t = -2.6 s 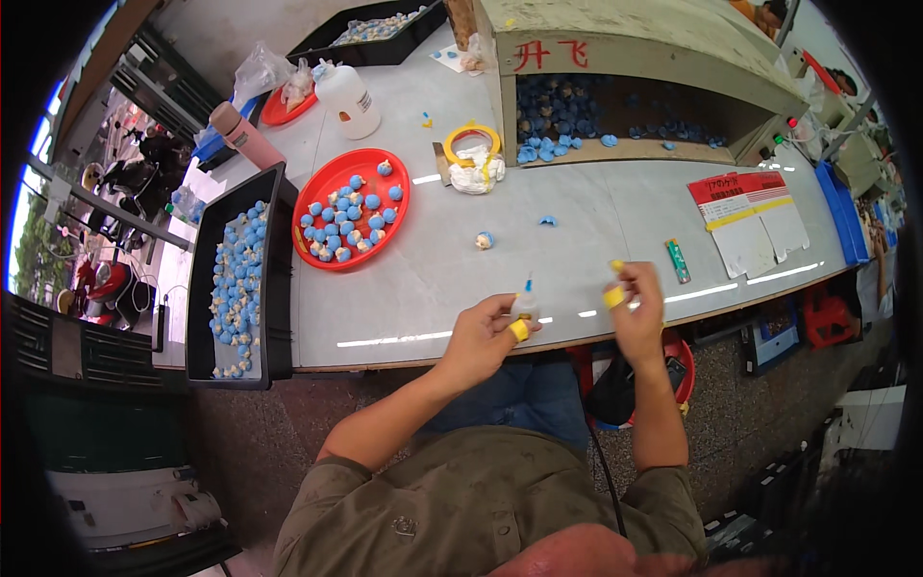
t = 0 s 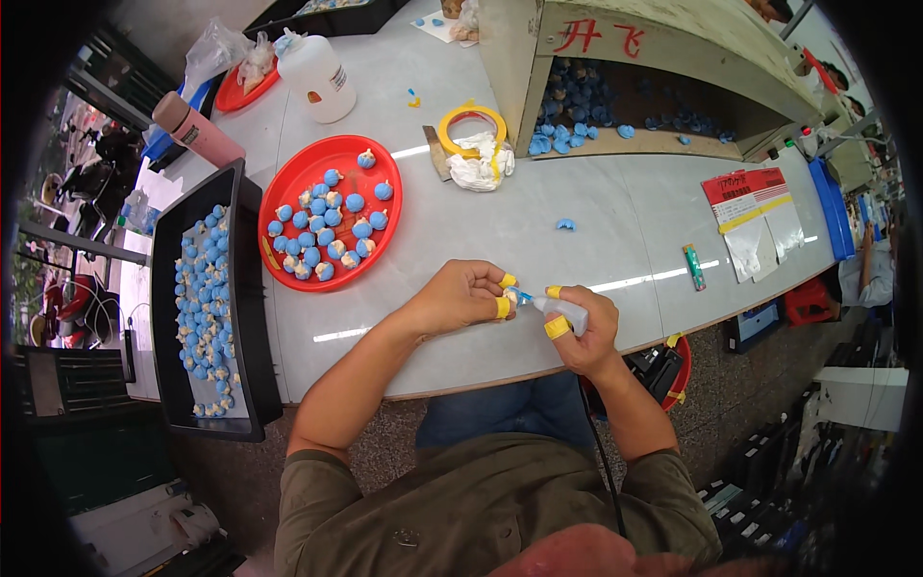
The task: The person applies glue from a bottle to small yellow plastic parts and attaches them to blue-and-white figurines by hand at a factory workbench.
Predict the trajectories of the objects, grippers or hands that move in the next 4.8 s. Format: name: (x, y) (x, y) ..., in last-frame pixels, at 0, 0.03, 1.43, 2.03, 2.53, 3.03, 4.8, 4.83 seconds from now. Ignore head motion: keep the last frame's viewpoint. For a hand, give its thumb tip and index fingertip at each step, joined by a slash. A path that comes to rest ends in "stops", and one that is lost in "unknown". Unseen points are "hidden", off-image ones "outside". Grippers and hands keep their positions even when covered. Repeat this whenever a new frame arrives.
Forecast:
small glue bottle with blue nozzle: (562, 312) (562, 312) (552, 325) (549, 324) (552, 326) (552, 328) (564, 320) (565, 320)
right hand: (552, 312)/(563, 292) (551, 311)/(561, 292) (539, 320)/(553, 306) (536, 320)/(549, 306) (539, 322)/(552, 306) (540, 323)/(553, 309) (549, 318)/(561, 300) (549, 317)/(561, 299)

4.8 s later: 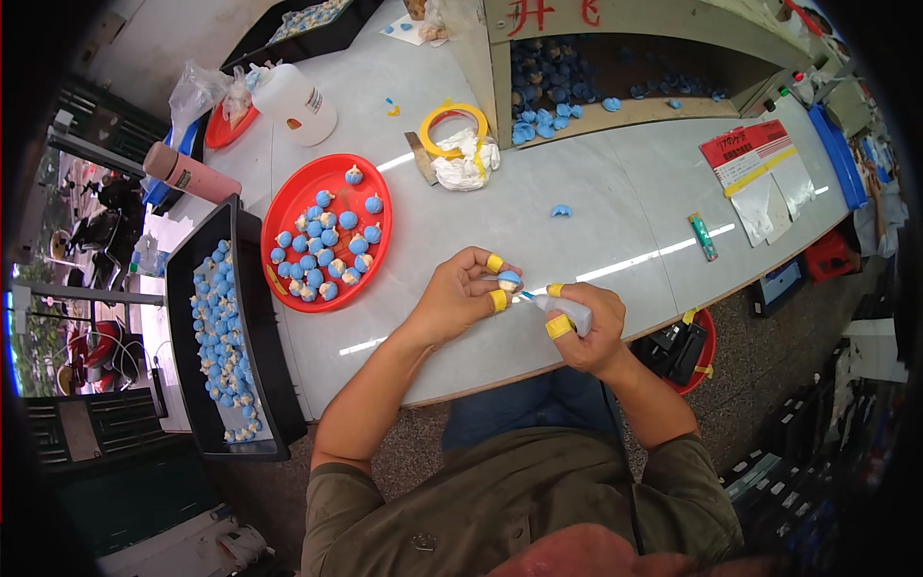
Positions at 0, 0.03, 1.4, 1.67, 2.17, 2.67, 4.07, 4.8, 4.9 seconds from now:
small glue bottle with blue nozzle: (568, 312) (569, 312) (568, 306) (570, 303) (589, 291) (738, 234) (754, 241) stops
blue-and-white figurine: (508, 281) (508, 281) (511, 277) (511, 277) (510, 277) (497, 277) (492, 255) (489, 250) (490, 246)
small blue plastic shell piece: (577, 111) (577, 111) (577, 111) (577, 111) (577, 111) (577, 111) (595, 118) (578, 134) (535, 191)
left hand: (512, 293)/(506, 268) (512, 293)/(506, 268) (514, 293)/(511, 264) (513, 294)/(510, 265) (514, 290)/(509, 263) (503, 287)/(501, 264) (493, 255)/(492, 246) (489, 249)/(487, 241) (491, 246)/(487, 239)
right hand: (553, 311)/(563, 292) (553, 310)/(563, 291) (552, 307)/(563, 285) (553, 305)/(563, 284) (576, 293)/(588, 269) (713, 234)/(724, 231) (606, 125)/(603, 106) (589, 141)/(591, 122) (552, 197)/(554, 171)

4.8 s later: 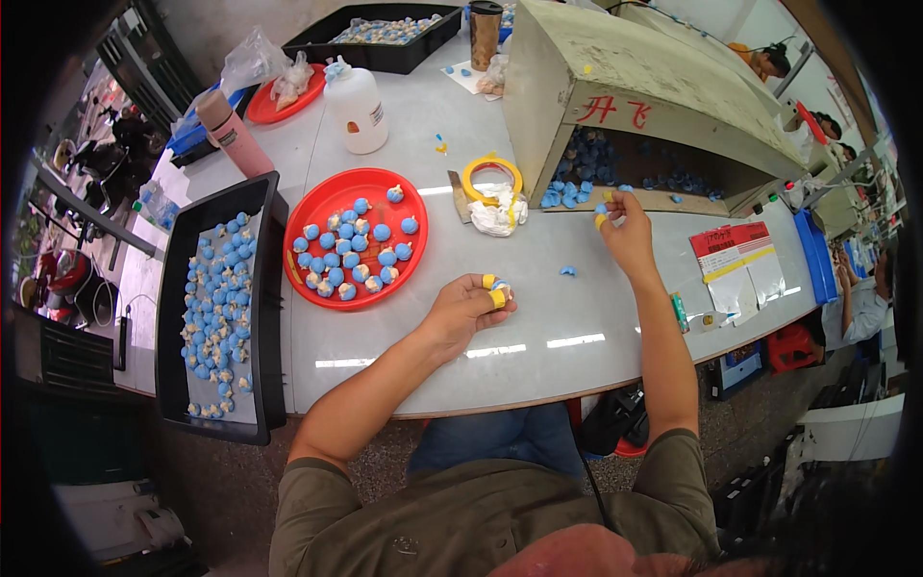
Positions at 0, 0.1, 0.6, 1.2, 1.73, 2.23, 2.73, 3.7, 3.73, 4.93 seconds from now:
small blue plastic shell piece: (601, 209) (566, 246) (518, 285) (517, 289) (513, 291) (511, 294) (512, 295) hidden hidden hidden
left hand: (504, 288)/(500, 283) (506, 287)/(501, 281) (496, 283)/(498, 279) (499, 289)/(508, 281) (507, 289)/(515, 286) (511, 289)/(517, 285) (512, 291)/(515, 286) (489, 278)/(490, 292) (489, 278)/(490, 293) (499, 285)/(494, 297)
right hand: (602, 217)/(607, 201) (566, 257)/(572, 235) (517, 297)/(524, 276) (519, 299)/(526, 279) (534, 297)/(529, 279) (537, 299)/(533, 281) (537, 299)/(531, 282) (499, 273)/(492, 292) (500, 273)/(493, 293) (508, 281)/(503, 297)

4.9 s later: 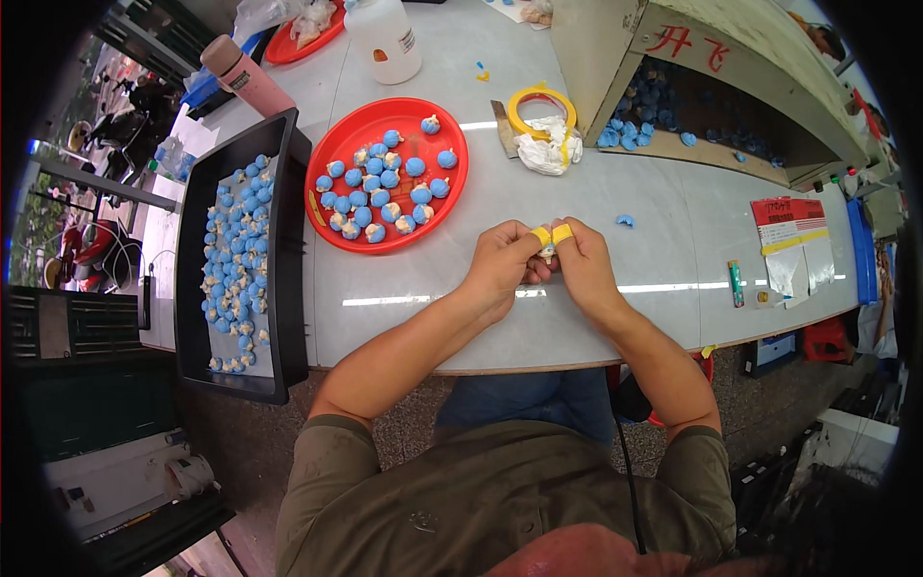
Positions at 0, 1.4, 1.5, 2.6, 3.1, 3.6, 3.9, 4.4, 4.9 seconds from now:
blue-and-white figurine: (548, 248) (539, 223) (541, 221) (549, 239) stops
small blue plastic shell piece: hidden (540, 218) (543, 218) (550, 238) stops
left hand: (546, 230)/(540, 243) (533, 209)/(532, 215) (535, 209)/(532, 212) (544, 236)/(546, 234) (543, 236)/(543, 234) (544, 236)/(543, 232) (544, 236)/(544, 231) (544, 242)/(543, 239) (544, 243)/(542, 239)
right hand: (556, 226)/(549, 244) (558, 218)/(554, 227) (555, 220)/(554, 221) (560, 241)/(557, 234) (564, 240)/(559, 233) (564, 241)/(559, 229) (565, 237)/(560, 231) (563, 246)/(560, 237) (562, 246)/(560, 238)

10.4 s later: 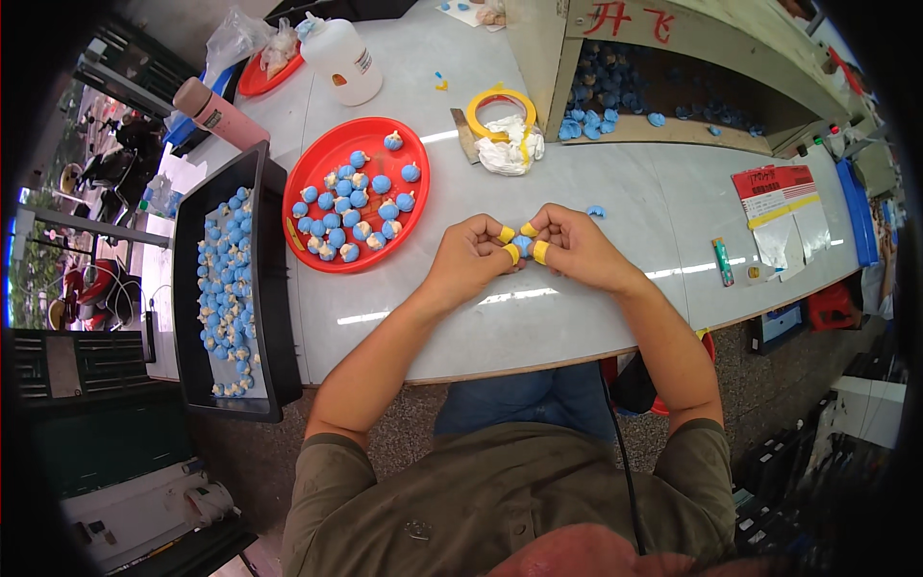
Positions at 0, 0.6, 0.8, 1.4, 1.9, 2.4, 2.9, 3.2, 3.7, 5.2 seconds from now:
left hand: (516, 247)/(513, 241) (517, 243)/(514, 235) (517, 244)/(514, 236) (516, 253)/(514, 245) (510, 230)/(511, 234) (516, 242)/(518, 233) (511, 235)/(517, 236) (510, 233)/(517, 234) (517, 233)/(519, 226) (505, 228)/(515, 230)

